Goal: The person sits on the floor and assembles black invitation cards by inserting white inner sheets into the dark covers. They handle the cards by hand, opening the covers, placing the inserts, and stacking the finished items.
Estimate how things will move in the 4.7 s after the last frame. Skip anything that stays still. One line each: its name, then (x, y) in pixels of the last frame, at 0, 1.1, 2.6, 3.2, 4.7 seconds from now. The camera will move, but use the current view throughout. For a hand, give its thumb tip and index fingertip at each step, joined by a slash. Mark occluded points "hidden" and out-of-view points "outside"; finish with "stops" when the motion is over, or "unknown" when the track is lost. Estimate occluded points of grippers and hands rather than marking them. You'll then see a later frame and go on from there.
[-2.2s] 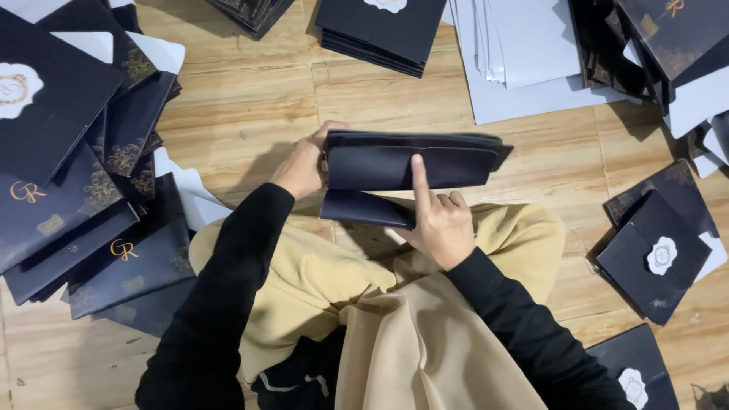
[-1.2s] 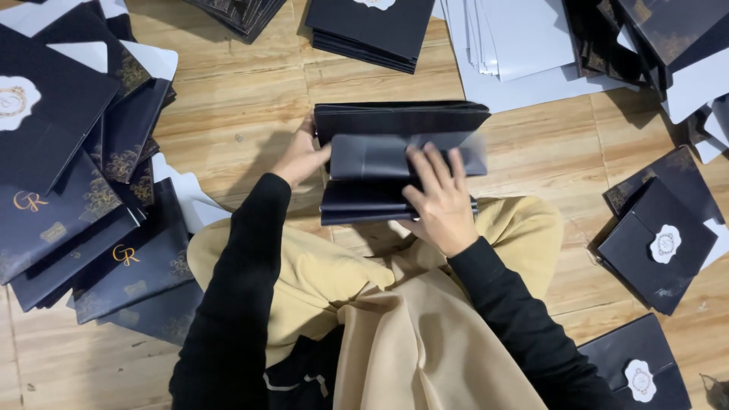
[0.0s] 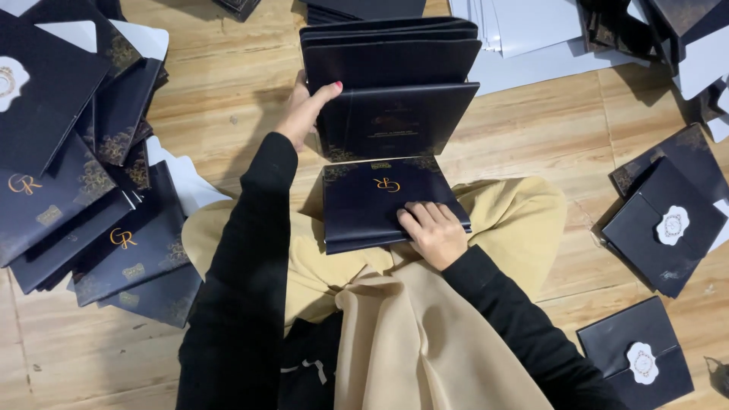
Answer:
stack of navy invitation cards: (390, 142) (392, 113) (397, 161) stops
left hand: (338, 84)/(323, 69) (346, 100)/(323, 80) (333, 145)/(333, 118) (349, 135)/(339, 115) (339, 112)/(346, 101)
right hand: (413, 215)/(401, 211) (389, 176)/(398, 145) (397, 204)/(410, 131) (399, 207)/(382, 175) (396, 206)/(375, 146)

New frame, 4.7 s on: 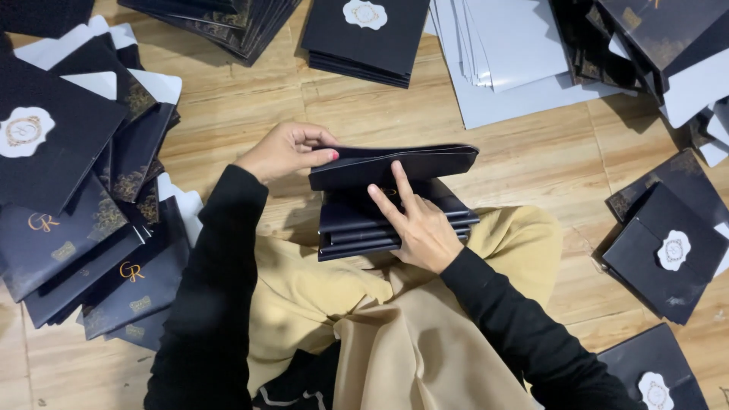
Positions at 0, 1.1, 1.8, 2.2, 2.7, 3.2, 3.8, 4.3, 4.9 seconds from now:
stack of navy invitation cards: (393, 199) (393, 183) (392, 168) (392, 152) (377, 153) (390, 161) (381, 164) (374, 170) (377, 174)
left hand: (338, 156)/(345, 145) (327, 126)/(332, 128) (324, 131)/(330, 136) (361, 184)/(359, 124) (355, 188)/(306, 130) (361, 191)/(328, 151) (338, 219)/(330, 146) (334, 234)/(331, 146) (340, 226)/(334, 145)
right hand: (395, 240)/(373, 186) (392, 220)/(389, 197) (387, 217)/(375, 149) (377, 191)/(371, 128) (415, 176)/(419, 119) (432, 170)/(456, 127) (422, 201)/(439, 141) (405, 208)/(397, 155) (389, 214)/(383, 160)

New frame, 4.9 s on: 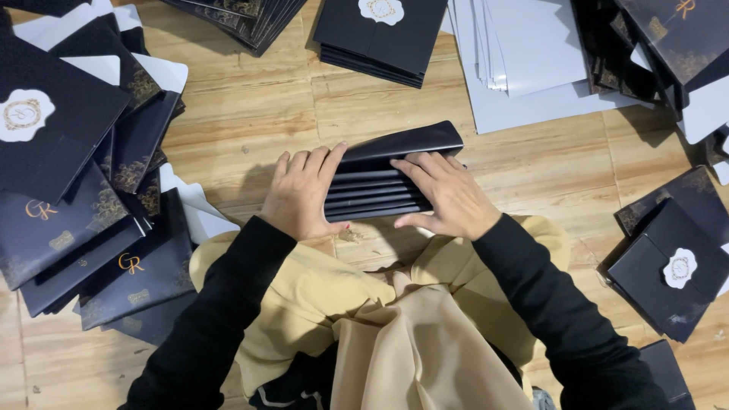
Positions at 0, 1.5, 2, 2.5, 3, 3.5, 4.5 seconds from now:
stack of navy invitation cards: (385, 177) (389, 176) (382, 179) (384, 195) (388, 196) (396, 176) (281, 108)
left hand: (343, 227)/(342, 144) (352, 218)/(350, 150) (345, 217)/(338, 176) (335, 196)/(339, 176) (351, 230)/(330, 182) (349, 208)/(333, 164) (245, 92)/(210, 98)
right hand: (396, 219)/(392, 163) (369, 216)/(374, 165) (380, 216)/(393, 163) (389, 224)/(396, 159) (434, 208)/(437, 158) (441, 189)/(462, 141) (317, 71)/(344, 65)

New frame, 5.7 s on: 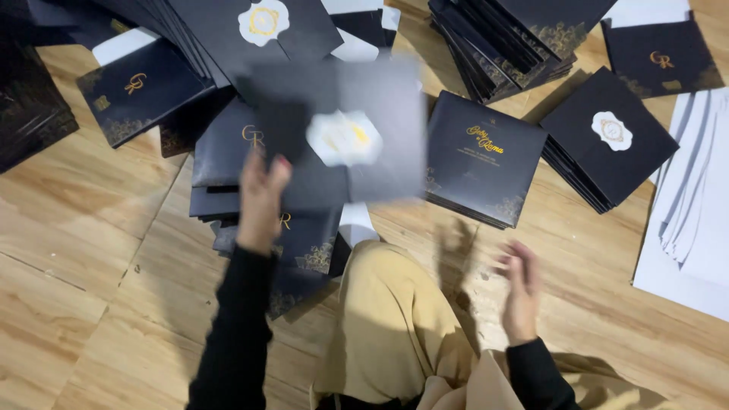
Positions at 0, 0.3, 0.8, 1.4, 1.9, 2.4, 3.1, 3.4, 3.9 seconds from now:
black gatefold cover with white seal: (339, 134) (396, 223) (98, 142) (93, 175) stops
bunch of navy GR envelopes with white flaps: hidden hidden hidden (354, 110) (361, 106) (363, 156) (509, 291) (591, 344) (632, 329)
bunch of navy GR envelopes with white flaps: (233, 142) (233, 142) (233, 142) (265, 144) (263, 145) (255, 162) (256, 172) stops
left hand: (285, 180)/(287, 160) (330, 232)/(321, 218) (142, 173)/(177, 179) (234, 145)/(206, 161) (233, 139)/(204, 154) (209, 149)/(201, 171) (398, 236)/(379, 228) (533, 270)/(502, 238) (534, 285)/(536, 254)
right hand: (518, 265)/(514, 246) (517, 261)/(473, 257) (441, 231)/(434, 227) (339, 94)/(369, 120) (339, 107)/(361, 116) (356, 181)/(367, 183) (573, 335)/(574, 342) (604, 390)/(612, 380) (636, 378)/(664, 365)

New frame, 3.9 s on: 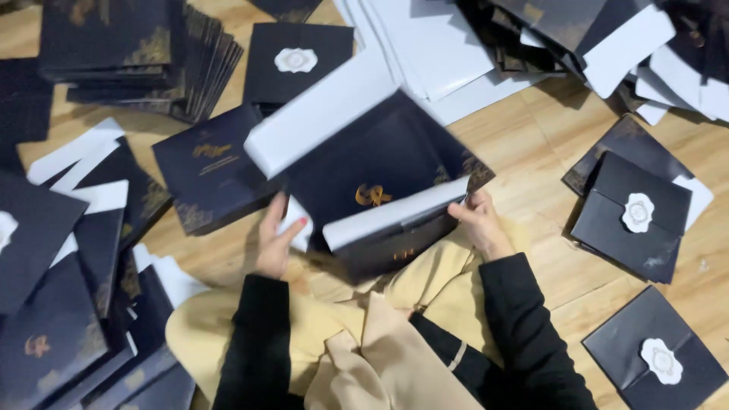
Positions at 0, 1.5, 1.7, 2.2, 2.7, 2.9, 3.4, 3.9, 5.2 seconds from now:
bunch of navy GR envelopes with white flaps: (370, 188) (404, 211) (393, 216) (409, 207) (392, 162) (399, 169) (391, 155) stops
bunch of navy GR envelopes with white flaps: (40, 336) (40, 336) (40, 336) (40, 336) (40, 336) (65, 332) (61, 329) (59, 323) (283, 262)
left hand: (309, 216)/(297, 193) (376, 257)/(359, 245) (365, 253)/(342, 230) (356, 244)/(330, 223) (63, 328)/outside (46, 380)/outside (42, 384)/(60, 401) (51, 372)/(85, 373) (246, 351)/(251, 338)
right hand: (443, 204)/(453, 178) (436, 224)/(471, 165) (433, 243)/(462, 177) (424, 230)/(430, 193) (427, 176)/(432, 163) (431, 180)/(454, 161) (318, 214)/(315, 205) (266, 260)/(260, 248) (366, 244)/(373, 197)

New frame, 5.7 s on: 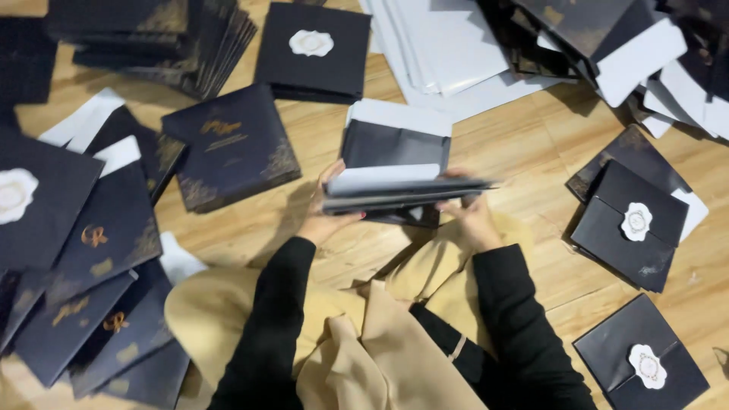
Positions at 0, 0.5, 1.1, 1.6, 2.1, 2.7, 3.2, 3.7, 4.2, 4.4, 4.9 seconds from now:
bunch of navy GR envelopes with white flaps: (401, 191) (405, 177) (403, 138) (388, 149) (386, 155) stops
navy invitation card with gold script: (71, 321) (71, 321) (71, 321) (71, 321) (83, 312) (84, 306) outside outside (88, 389) (250, 385) (322, 278)
few navy GR envelopes with white flaps: (123, 328) (123, 328) (123, 328) (123, 328) (139, 325) (134, 320) outside outside stops
left hand: (363, 220)/(339, 165) (369, 200)/(336, 169) (364, 163)/(332, 129) (112, 268)/(60, 281) (52, 340)/(65, 360) (69, 339)/(100, 340) outside outside outside (207, 398)/(220, 370) (234, 305)/(177, 242)
right hand: (433, 205)/(448, 172) (433, 202)/(453, 174) (444, 166)/(475, 142) (424, 180)/(463, 163) (250, 239)/(241, 226) (144, 305)/(134, 302) (225, 322)/(214, 322) outside (290, 330)/(275, 295) outside/(330, 376) (376, 263)/(385, 222)

